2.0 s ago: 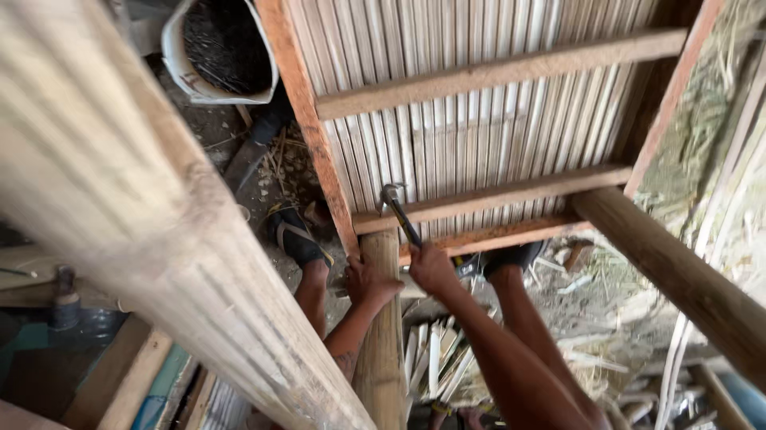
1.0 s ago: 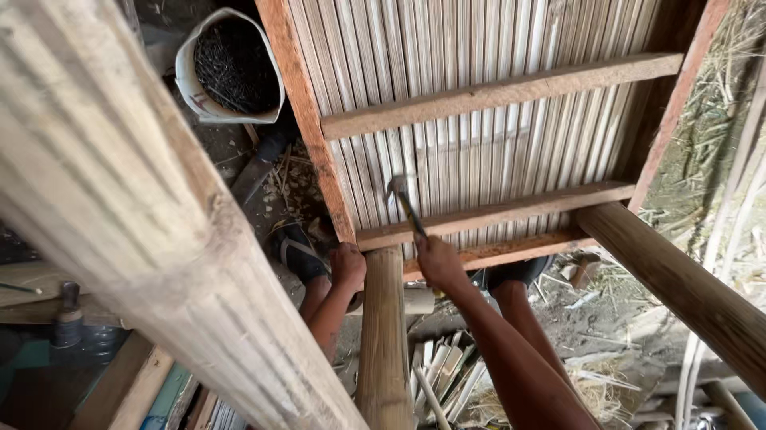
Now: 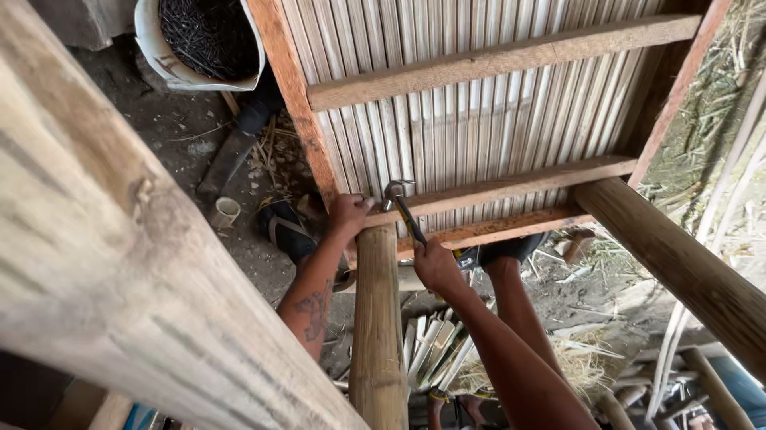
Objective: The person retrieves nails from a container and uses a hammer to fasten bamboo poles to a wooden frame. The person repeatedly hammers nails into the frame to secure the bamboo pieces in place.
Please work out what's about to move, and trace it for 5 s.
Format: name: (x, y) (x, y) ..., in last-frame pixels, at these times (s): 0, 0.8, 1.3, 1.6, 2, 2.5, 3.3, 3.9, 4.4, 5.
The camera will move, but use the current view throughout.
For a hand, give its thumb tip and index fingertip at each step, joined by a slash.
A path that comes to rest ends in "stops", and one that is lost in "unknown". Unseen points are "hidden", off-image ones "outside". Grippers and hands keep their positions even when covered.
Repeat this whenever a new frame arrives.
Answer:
claw hammer with yellow and black handle: (408, 220) (384, 185) (428, 90) (377, 205) (391, 219) (376, 215) (396, 220) outside outside outside
left hand: (372, 206)/(364, 214) (374, 201)/(364, 210) (363, 223)/(363, 215) (349, 233)/(348, 234) (325, 241)/(324, 239) (326, 239)/(327, 235) (301, 222)/(306, 211) outside outside outside
right hand: (419, 239)/(429, 253) (399, 207)/(409, 226) (432, 168)/(417, 185) (385, 212)/(392, 242) (392, 209)/(399, 238) (397, 224)/(402, 238) (383, 241)/(394, 261) outside outside outside

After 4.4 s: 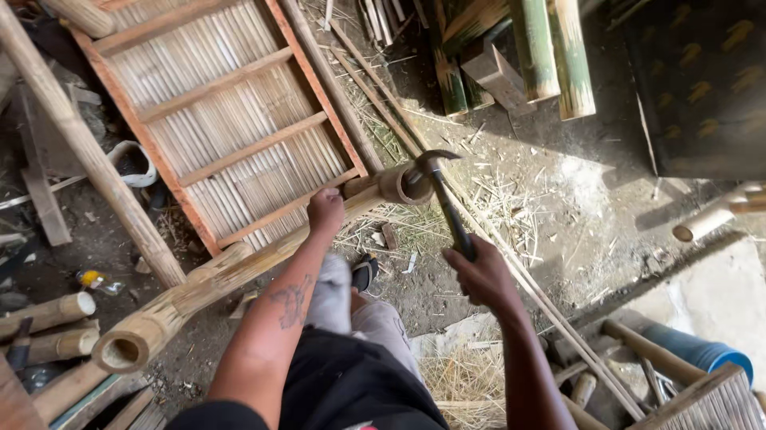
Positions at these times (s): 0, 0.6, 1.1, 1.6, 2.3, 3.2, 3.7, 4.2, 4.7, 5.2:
claw hammer with yellow and black handle: (450, 213) (481, 105) (529, 33) outside outside outside outside outside outside outside
left hand: (336, 194)/(337, 189) (351, 144)/(352, 137) (395, 108)/(392, 102) (372, 75)/(366, 70) outside outside outside outside outside outside
right hand: (446, 249)/(454, 257) (482, 140)/(490, 152) (543, 57)/(553, 58) outside outside outside outside outside outside outside

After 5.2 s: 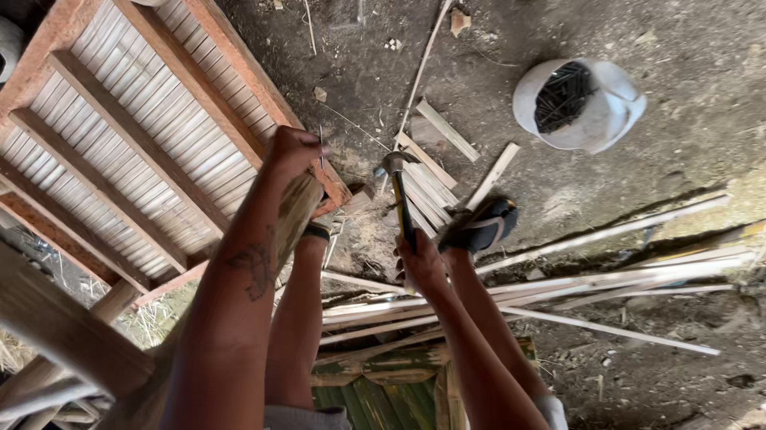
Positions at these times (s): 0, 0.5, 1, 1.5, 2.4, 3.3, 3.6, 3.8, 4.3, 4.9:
claw hammer with yellow and black handle: (402, 209) (369, 192) (362, 162) (405, 142) (431, 135) (403, 168) (346, 199) (420, 161) (381, 210) (405, 168)
metal nail: (321, 146) (338, 156) (336, 160) (334, 155) hidden hidden hidden hidden hidden hidden
metal nail: hidden hidden hidden hidden (291, 140) (298, 132) (301, 129) (305, 125) (346, 166) (344, 171)
left hand: (329, 149)/(323, 147) (336, 158)/(336, 156) (338, 164)/(335, 160) (330, 153)/(332, 149) (298, 150)/(300, 156) (308, 138)/(305, 145) (312, 128)/(309, 135) (314, 124)/(310, 131) (347, 175)/(342, 174) (341, 177)/(339, 175)
right hand: (399, 239)/(402, 248) (366, 204)/(361, 221) (369, 173)/(365, 187) (408, 161)/(391, 171) (423, 178)/(409, 181) (387, 199)/(384, 197) (358, 194)/(351, 205) (409, 180)/(391, 202) (380, 224)/(374, 241) (400, 188)/(387, 203)

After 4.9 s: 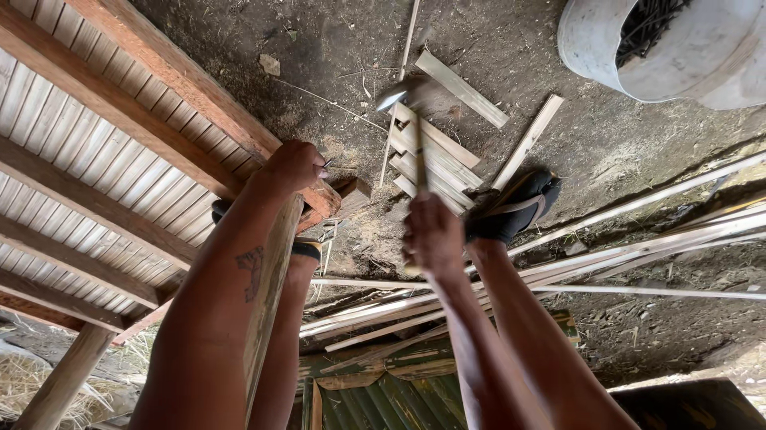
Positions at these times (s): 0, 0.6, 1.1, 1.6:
claw hammer with yellow and black handle: (420, 161) (606, 166) (501, 202) hidden
left hand: (326, 171)/(321, 167) (293, 149)/(298, 120) (281, 145)/(287, 118) (262, 142)/(273, 119)
right hand: (417, 193)/(401, 216) (438, 203)/(419, 212) (412, 221)/(399, 220) (382, 229)/(373, 237)

